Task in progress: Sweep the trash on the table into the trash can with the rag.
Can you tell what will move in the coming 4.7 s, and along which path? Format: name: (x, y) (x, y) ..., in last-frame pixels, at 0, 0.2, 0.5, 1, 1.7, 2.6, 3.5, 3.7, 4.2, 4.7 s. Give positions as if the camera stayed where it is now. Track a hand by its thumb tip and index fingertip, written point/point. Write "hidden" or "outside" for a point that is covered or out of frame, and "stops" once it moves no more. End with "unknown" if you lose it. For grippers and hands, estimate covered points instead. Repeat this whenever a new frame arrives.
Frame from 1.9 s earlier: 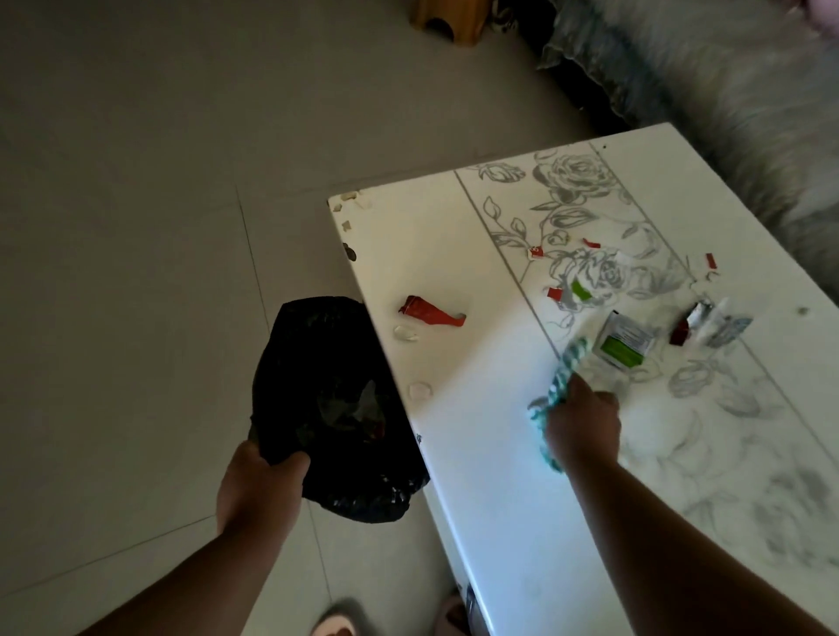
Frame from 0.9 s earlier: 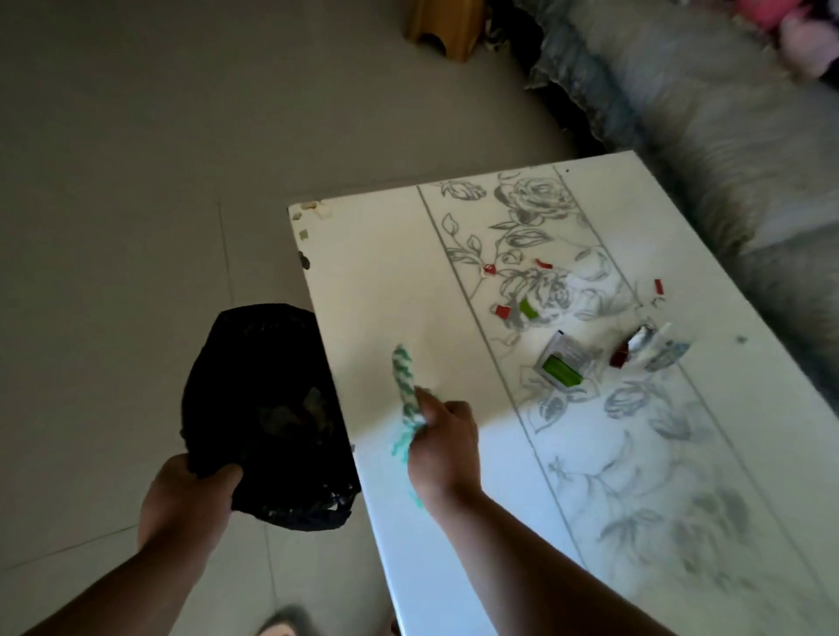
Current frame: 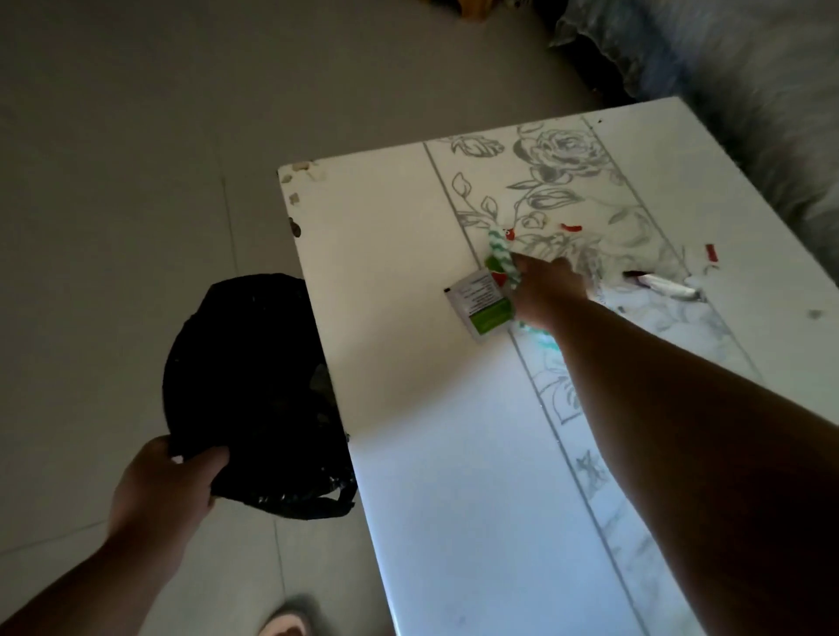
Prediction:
trash can with black bag: (256, 393) (256, 396) (251, 398) (218, 341) (213, 154) (443, 102) (487, 97) (497, 99) (492, 121) (483, 134)
green and white striped rag: (507, 269) (408, 296) (270, 375) (455, 359) (467, 300) (568, 230) (526, 191) (546, 264) (672, 373) (705, 282)
white and green sachet: (480, 304) (394, 335) hidden hidden hidden hidden hidden hidden hidden hidden
dark red and silver wrapper: (662, 285) (662, 285) (662, 285) (662, 285) (662, 285) (662, 285) (662, 285) (662, 285) (662, 285) (647, 274)
clear plastic wrapper: (606, 288) (606, 288) (606, 288) (606, 288) (606, 288) (619, 242) (539, 137) stops
thin red scrap: (572, 227) (572, 227) (572, 227) (572, 227) (572, 227) (601, 201) hidden hidden hidden hidden
left hand: (232, 443)/(213, 442) (230, 445)/(213, 443) (218, 449)/(198, 441) (154, 372)/(146, 384) (158, 174)/(141, 177) (402, 81)/(394, 79) (453, 76)/(448, 77) (463, 80)/(460, 82) (457, 103)/(449, 105) (447, 125)/(446, 122)
right hand: (506, 279)/(509, 257) (426, 304)/(407, 275) (300, 405)/(276, 358) (462, 367)/(463, 348) (456, 309)/(478, 307) (559, 227)/(584, 234) (515, 187)/(536, 197) (535, 258)/(556, 273) (671, 365)/(676, 393) (701, 280)/(710, 283)

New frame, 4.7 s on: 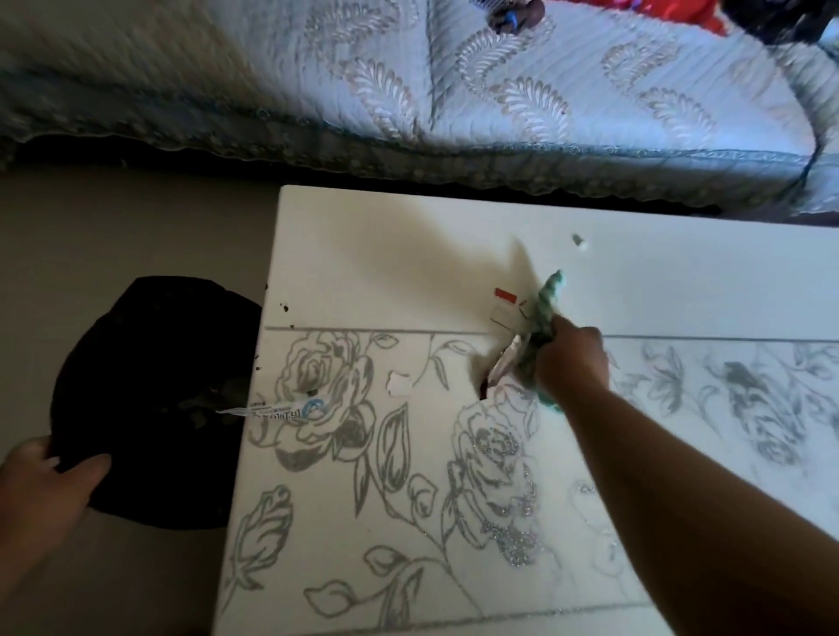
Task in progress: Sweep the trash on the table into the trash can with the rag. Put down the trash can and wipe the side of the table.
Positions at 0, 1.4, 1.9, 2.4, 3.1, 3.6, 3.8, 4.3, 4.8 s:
trash can with black bag: (157, 401) (161, 376) (161, 390) (162, 402) (159, 393) (138, 390) (149, 395) (141, 421) (36, 551)
green and white striped rag: (541, 328) (549, 400) (623, 271) (510, 256) (360, 343) (183, 352) (283, 374) (233, 445) (165, 586)
left hand: (116, 464)/(102, 454) (101, 416)/(84, 420) unknown
right hand: (545, 337)/(536, 317) (545, 423)/(560, 398) (619, 288)/(626, 284) (528, 268)/(510, 250) (355, 383)/(366, 343) (194, 395)/(196, 335) (285, 427)/(287, 367) (233, 485)/(240, 428) (184, 607)/(148, 577)

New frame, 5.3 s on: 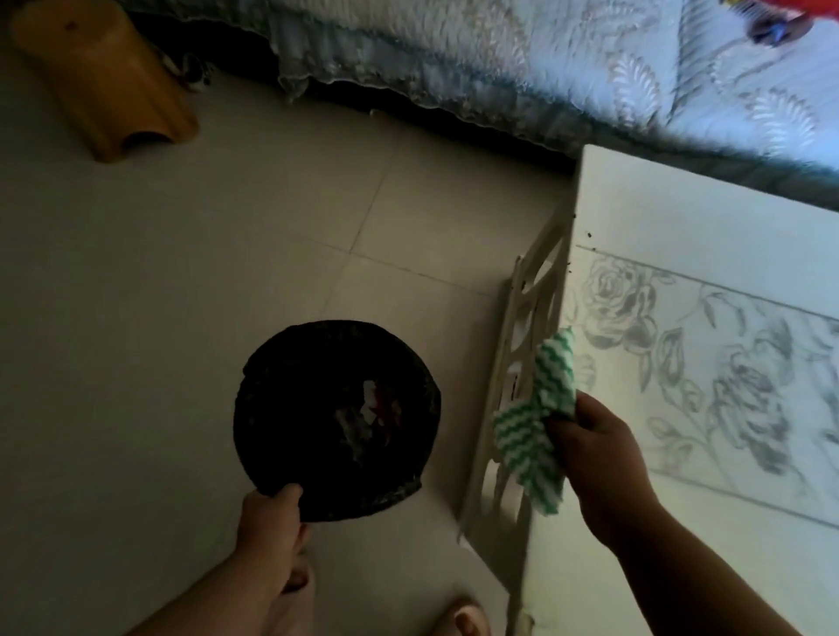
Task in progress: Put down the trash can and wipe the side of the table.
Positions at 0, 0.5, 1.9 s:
green and white striped rag: (539, 422) (417, 451) (661, 494)
left hand: (297, 486)/(300, 489) (291, 454)/(290, 450) (402, 503)/(399, 423)
right hand: (547, 431)/(526, 401) (426, 454)/(397, 431) (603, 543)/(616, 477)

